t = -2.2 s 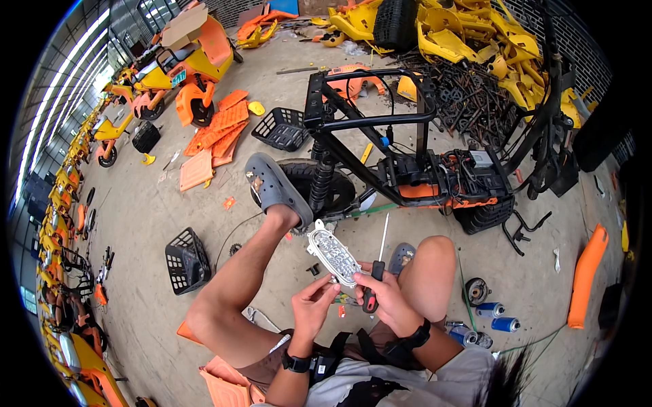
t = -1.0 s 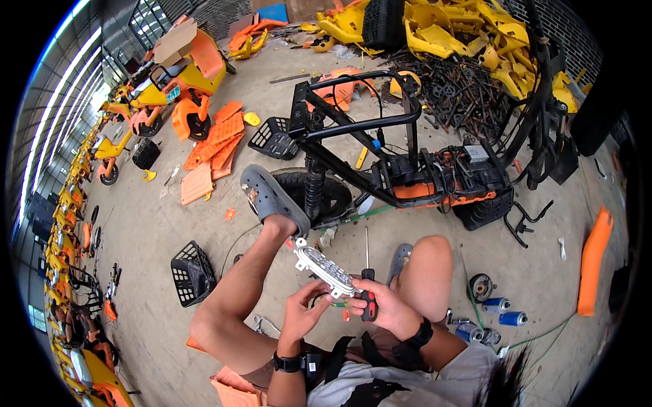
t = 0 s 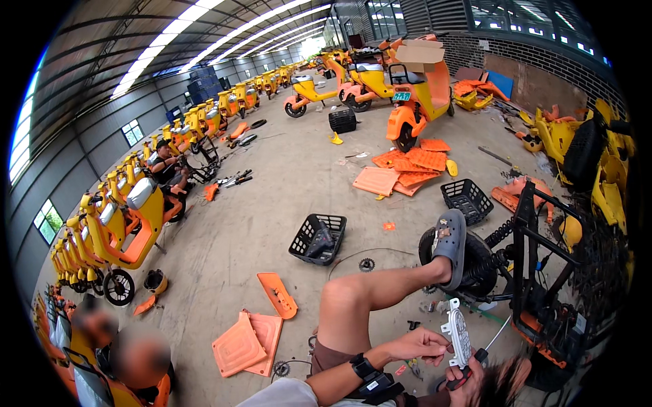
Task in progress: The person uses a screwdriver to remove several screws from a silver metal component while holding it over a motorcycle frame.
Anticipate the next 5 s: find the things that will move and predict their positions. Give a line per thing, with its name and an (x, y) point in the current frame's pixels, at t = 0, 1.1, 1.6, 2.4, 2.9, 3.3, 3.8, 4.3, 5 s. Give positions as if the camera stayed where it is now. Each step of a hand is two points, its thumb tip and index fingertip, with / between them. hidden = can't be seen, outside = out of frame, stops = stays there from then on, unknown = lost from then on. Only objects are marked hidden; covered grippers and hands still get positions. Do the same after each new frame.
left hand: (445, 348)/(451, 356) (441, 353)/(445, 349) (441, 352)/(449, 352) (439, 357)/(443, 367) (439, 348)/(440, 343) (443, 337)/(447, 335) (450, 342)/(452, 355) (444, 351)/(444, 352) (439, 340)/(441, 335)
right hand: (466, 363)/(461, 355) (472, 353)/(462, 346) (473, 354)/(463, 343) (473, 356)/(462, 344) (475, 351)/(464, 341) (474, 351)/(466, 342) (475, 353)/(466, 341) (476, 355)/(466, 342) (467, 349)/(459, 341)

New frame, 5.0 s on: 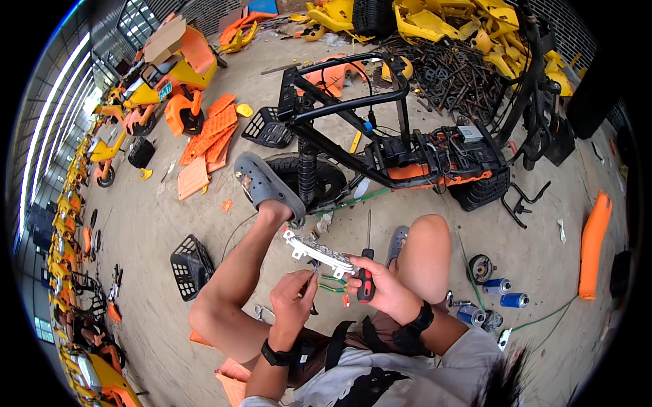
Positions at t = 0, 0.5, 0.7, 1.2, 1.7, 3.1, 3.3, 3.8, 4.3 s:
silver oval LED headlight unit: (320, 254) (320, 259) (323, 263) (321, 264) (320, 265) (318, 276) (313, 282) (334, 266) (379, 227)
screwdriver with black and red handle: (367, 258) (368, 254) (371, 254) (371, 255) (370, 255) (367, 260) (362, 259) (381, 251) (418, 235)
left hand: (315, 280)/(312, 275) (309, 285)/(328, 297) (304, 290)/(318, 298) (322, 296)/(321, 289) (315, 289)/(312, 283) (319, 288)/(318, 280) (316, 292)/(318, 285) (336, 294)/(335, 288) (352, 280)/(369, 267)
right hand: (353, 261)/(341, 260) (358, 264)/(340, 258) (360, 265)/(341, 260) (358, 265)/(340, 261) (356, 266)/(341, 260) (352, 277)/(338, 267) (347, 277)/(334, 268) (368, 264)/(353, 255) (402, 235)/(382, 247)

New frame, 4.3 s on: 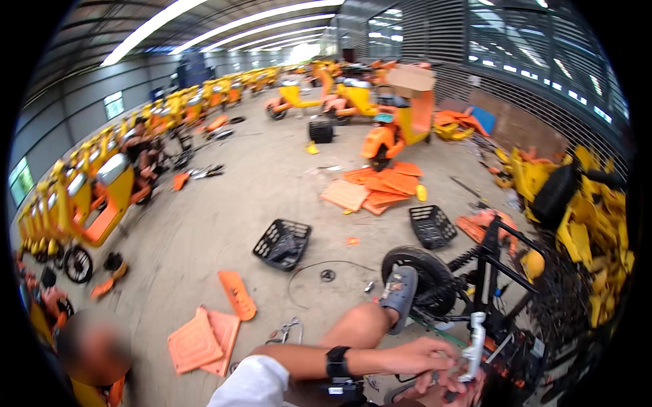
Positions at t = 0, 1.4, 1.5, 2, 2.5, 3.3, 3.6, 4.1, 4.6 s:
silver oval LED headlight unit: (475, 348) (484, 265) (480, 258) (462, 234) (453, 248) (452, 249) (450, 249) (447, 256) (452, 265)
screwdriver with black and red handle: (479, 370) (502, 319) (501, 319) (482, 302) (488, 298) (481, 300) (482, 299) (483, 301) (489, 306)
left hand: (452, 362)/(457, 364) (481, 266)/(485, 283) (480, 261)/(483, 275) (461, 237)/(465, 252) (456, 253)/(459, 257) (458, 255)/(460, 258) (456, 257)/(457, 260) (455, 267)/(453, 253) (459, 275)/(453, 273)
right hand: (470, 365)/(456, 363) (491, 317)/(494, 308) (487, 321)/(501, 306) (476, 315)/(483, 298) (482, 316)/(495, 308) (480, 319)/(492, 310) (483, 317)/(492, 309) (490, 319)/(501, 310) (505, 320)/(526, 310)

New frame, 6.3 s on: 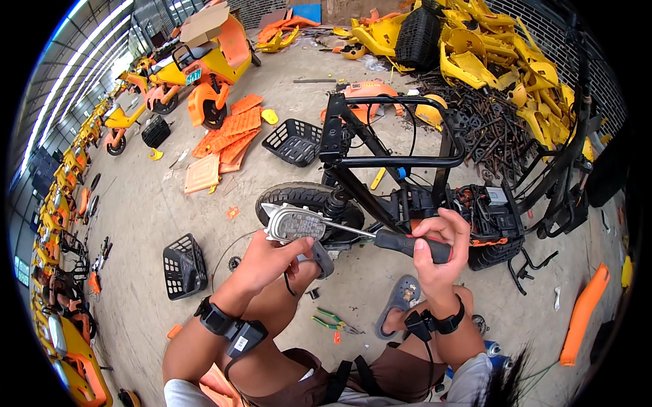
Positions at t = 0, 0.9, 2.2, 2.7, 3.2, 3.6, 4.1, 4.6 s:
silver oval LED headlight unit: (295, 224) (291, 224) (289, 211) (314, 241) (319, 238) (323, 231) (307, 241) (311, 241)
screwdriver with black and red handle: (381, 238) (388, 241) (377, 203) (380, 230) (379, 233) (378, 251) (358, 261) (367, 261)
left hand: (310, 240)/(310, 246) (309, 237)/(308, 235) (270, 201)/(304, 227) (315, 249)/(329, 252) (303, 238)/(321, 254) (323, 233)/(340, 252) (322, 241)/(329, 253) (324, 243)/(331, 256)
right hand: (416, 243)/(442, 209) (417, 248)/(443, 214) (400, 239)/(397, 198) (361, 246)/(355, 242) (354, 257)/(355, 251) (358, 259)/(368, 251) (345, 271)/(353, 257) (351, 264)/(356, 248)

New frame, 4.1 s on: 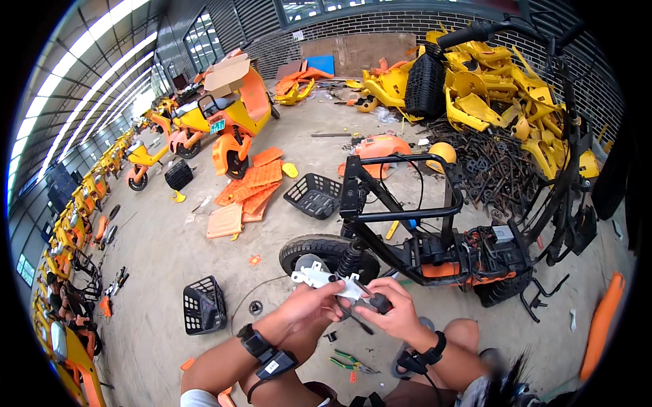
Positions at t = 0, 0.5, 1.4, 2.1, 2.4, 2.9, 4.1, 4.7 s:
silver oval LED headlight unit: (329, 282) (333, 282) (353, 288) (316, 265) (320, 269) (315, 269) (309, 280) (313, 261)
screwdriver with black and red handle: (373, 298) (380, 298) (417, 276) (368, 301) (371, 296) (371, 298) (369, 297) (408, 279)
left hand: (342, 282)/(347, 292) (343, 284)/(349, 294) (363, 308)/(363, 263) (331, 284)/(323, 245) (330, 284)/(331, 251) (322, 282)/(327, 252) (327, 288)/(320, 273) (332, 277)/(320, 241)
right hand: (361, 307)/(368, 295) (367, 301)/(371, 287) (399, 282)/(395, 267) (375, 311)/(377, 293) (378, 307)/(381, 288) (379, 309)/(379, 290) (388, 299)/(384, 285) (466, 291)/(450, 266)

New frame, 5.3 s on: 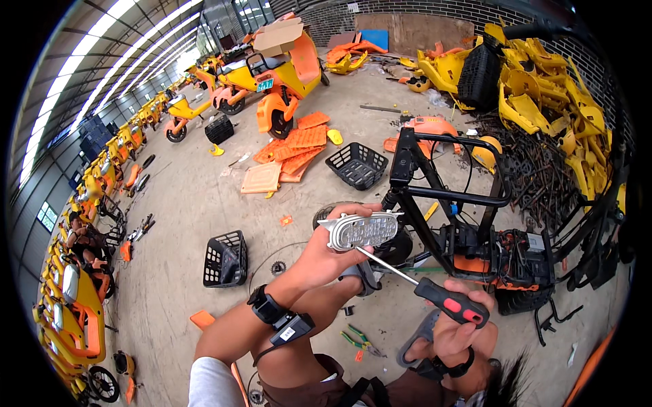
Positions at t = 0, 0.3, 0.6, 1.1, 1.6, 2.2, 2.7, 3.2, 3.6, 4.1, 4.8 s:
silver oval LED headlight unit: (362, 231) (359, 229) (357, 233) (357, 240) (354, 244) (351, 243) (349, 241) (344, 245) (348, 240) (348, 240) (351, 245)
screwdriver with black and red handle: (424, 287) (419, 288) (421, 277) (417, 278) (417, 273) (414, 272) stops
left hand: (375, 253)/(372, 212) (373, 251)/(372, 214) (368, 253)/(373, 220) (365, 258)/(374, 226) (360, 260)/(368, 231) (359, 261)/(362, 231) (356, 257)/(359, 229) (354, 261)/(357, 234) (354, 260)/(360, 227) (353, 259)/(358, 227) (356, 260)/(361, 232)
right hand: (471, 329)/(472, 291) (461, 332)/(466, 294) (473, 306)/(469, 273) (463, 304)/(461, 272) (466, 288)/(455, 266) (455, 280)/(457, 262) (445, 282)/(454, 265) (434, 283)/(448, 262) (442, 277)/(454, 262) (438, 279)/(451, 262) (434, 281)/(452, 260)

